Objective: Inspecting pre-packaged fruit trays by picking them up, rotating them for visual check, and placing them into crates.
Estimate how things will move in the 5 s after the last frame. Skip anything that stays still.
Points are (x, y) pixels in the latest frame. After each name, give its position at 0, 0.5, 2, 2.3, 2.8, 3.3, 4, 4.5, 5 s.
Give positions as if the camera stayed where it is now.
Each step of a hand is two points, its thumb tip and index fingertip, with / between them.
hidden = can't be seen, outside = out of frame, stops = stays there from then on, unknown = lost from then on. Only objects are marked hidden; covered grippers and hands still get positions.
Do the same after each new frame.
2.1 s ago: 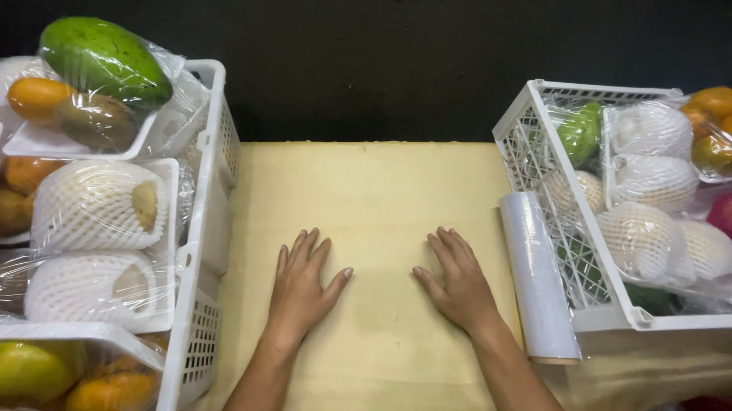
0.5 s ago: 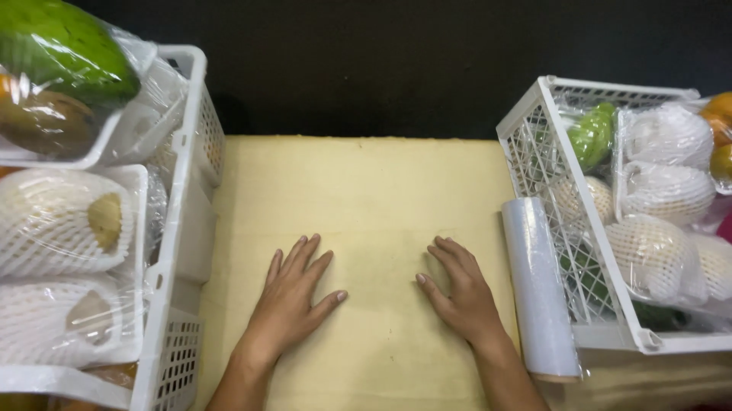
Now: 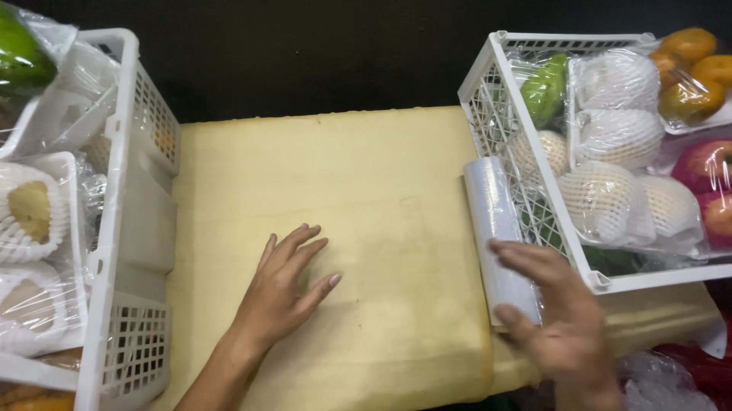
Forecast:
wrapped tray of two pears in white foam nets: (616, 110) (616, 110) (655, 71) (640, 35) (352, 172) (299, 194) (311, 199) (313, 211) (308, 218)
left hand: (334, 280)/(325, 242) (529, 198)/(513, 164) (691, 80)/(608, 61) (655, 55)/(580, 20) (321, 196)/(315, 162) (279, 205)/(286, 177) (297, 209)/(299, 185) (295, 221)/(306, 190) (273, 228)/(300, 194)
right hand: (499, 303)/(504, 252) (656, 135)/(686, 130) (658, 110)/(701, 96) (642, 97)/(691, 76) (430, 166)/(411, 146) (341, 180)/(340, 182) (374, 182)/(372, 183) (361, 182)/(357, 194) (371, 175)/(368, 193)

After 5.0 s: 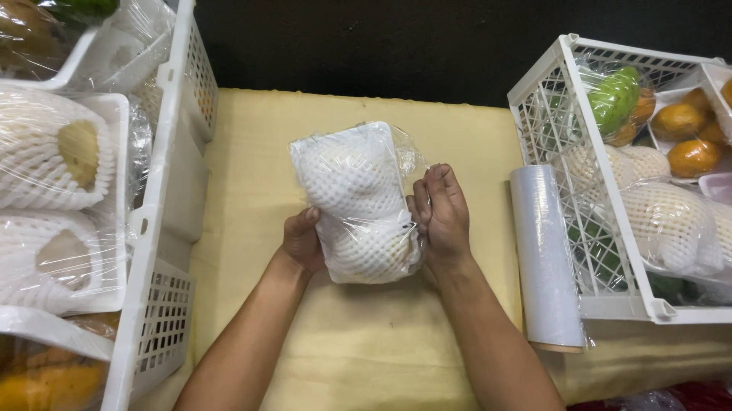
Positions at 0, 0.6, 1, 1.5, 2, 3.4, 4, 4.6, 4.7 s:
wrapped tray of two pears in white foam nets: (357, 203) (350, 204) (346, 205) (343, 203) (344, 202) (354, 215) (346, 213) (336, 202) (322, 195)
left hand: (322, 209)/(351, 176) (312, 199)/(347, 172) (310, 200)/(354, 172) (304, 197)/(344, 166) (306, 199)/(351, 164) (317, 205)/(352, 180) (302, 191)/(329, 165) (282, 171)/(322, 143) (259, 167)/(297, 136)
right hand: (438, 165)/(431, 185) (440, 166)/(435, 181) (429, 181)/(427, 169) (434, 172)/(446, 159) (419, 176)/(429, 165) (371, 199)/(370, 193) (387, 189)/(392, 188) (374, 203)/(376, 183) (367, 209)/(359, 185)

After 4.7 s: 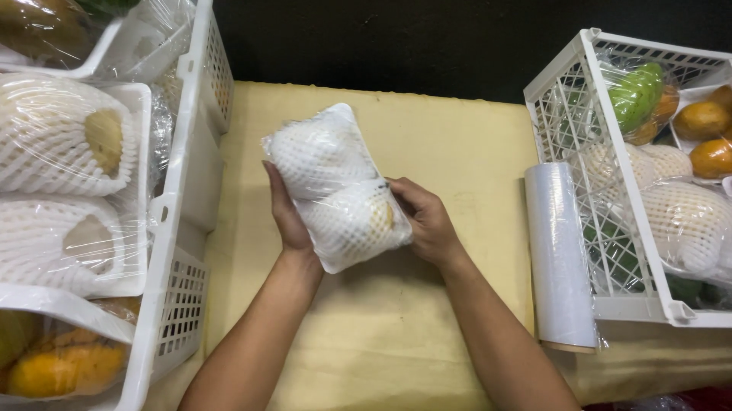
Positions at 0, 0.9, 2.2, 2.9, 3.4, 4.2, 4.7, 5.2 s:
wrapped tray of two pears in white foam nets: (337, 188) (401, 202) (355, 169) (344, 162) (343, 163) stops
left hand: (277, 159)/(314, 129) (277, 153)/(364, 153) (338, 185)/(348, 150) (333, 178)/(329, 145) (337, 178)/(330, 144) (347, 183)/(335, 145) (345, 179)/(332, 141) (351, 182)/(335, 143)
right hand: (381, 204)/(374, 180) (457, 157)/(420, 170) (405, 188)/(399, 187) (408, 194)/(412, 188) (402, 196)/(408, 185) (425, 187)/(433, 174) (421, 191)/(425, 177) (401, 208)/(414, 191)

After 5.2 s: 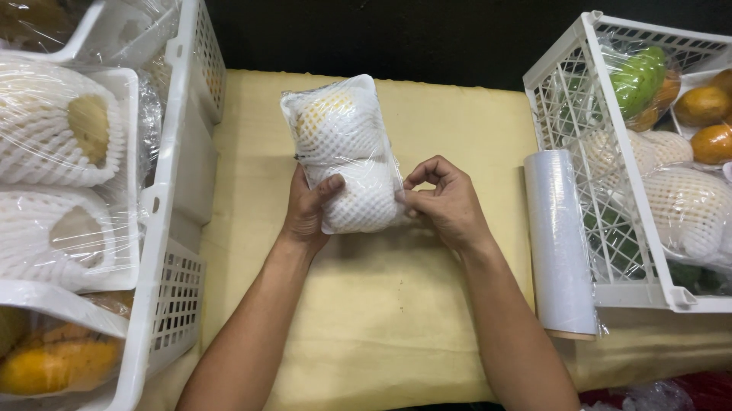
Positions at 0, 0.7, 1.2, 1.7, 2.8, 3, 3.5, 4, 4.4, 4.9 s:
wrapped tray of two pears in white foam nets: (344, 155) (344, 153) (349, 157) (349, 157) (342, 158) (341, 160) (346, 169) (351, 178) (349, 178) (332, 170)
left hand: (348, 170)/(331, 131) (336, 166)/(329, 133) (341, 167)/(331, 135) (332, 164)/(335, 139) (328, 174)/(334, 139) (330, 181)/(338, 145) (328, 189)/(348, 150) (332, 200)/(353, 160) (327, 191)/(348, 152) (307, 165)/(330, 133)
right hand: (399, 198)/(412, 179) (408, 191)/(423, 178) (410, 208)/(419, 191) (405, 212)/(411, 200) (433, 169)/(441, 157) (427, 172)/(427, 162) (426, 163)/(442, 152) (407, 178)/(416, 173) (400, 180)/(398, 181) (387, 195)/(378, 172)

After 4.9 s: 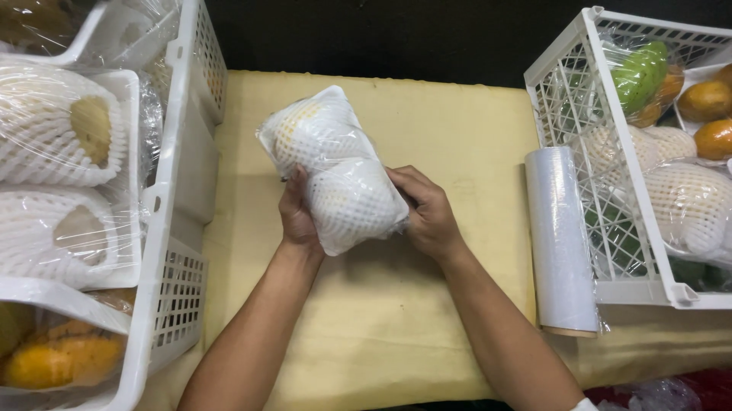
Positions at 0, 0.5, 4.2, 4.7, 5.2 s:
left hand: (308, 165)/(331, 133) (294, 167)/(307, 136) unknown
right hand: (387, 194)/(378, 171) (405, 179)/(379, 165) (651, 279)/(679, 232) outside outside

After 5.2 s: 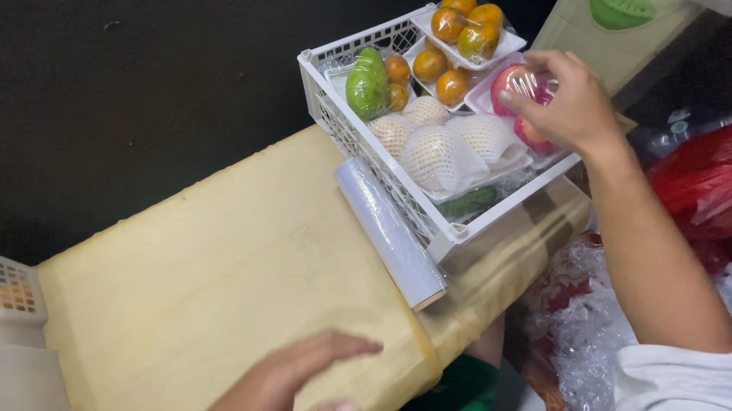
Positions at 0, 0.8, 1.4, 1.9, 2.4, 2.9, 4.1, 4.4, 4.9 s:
wrapped tray of four oranges: (470, 27) (463, 25) outside (253, 52) (168, 269) (207, 260) (212, 244) (209, 257) (213, 254)
left hand: (356, 403)/(375, 350) (466, 35)/(464, 31) (430, 1)/(402, 8) (196, 106)/(210, 62) (108, 306)/(122, 273) (187, 313)/(191, 301) (186, 311)/(200, 309) (180, 305)/(202, 304) (197, 299)/(211, 303)
right hand: (508, 97)/(525, 61) (477, 9)/(503, 41) outside (298, 78)/(325, 36) (180, 286)/(192, 239) (215, 272)/(227, 248) (220, 255)/(228, 232) (215, 274)/(223, 244) (204, 281)/(215, 248)

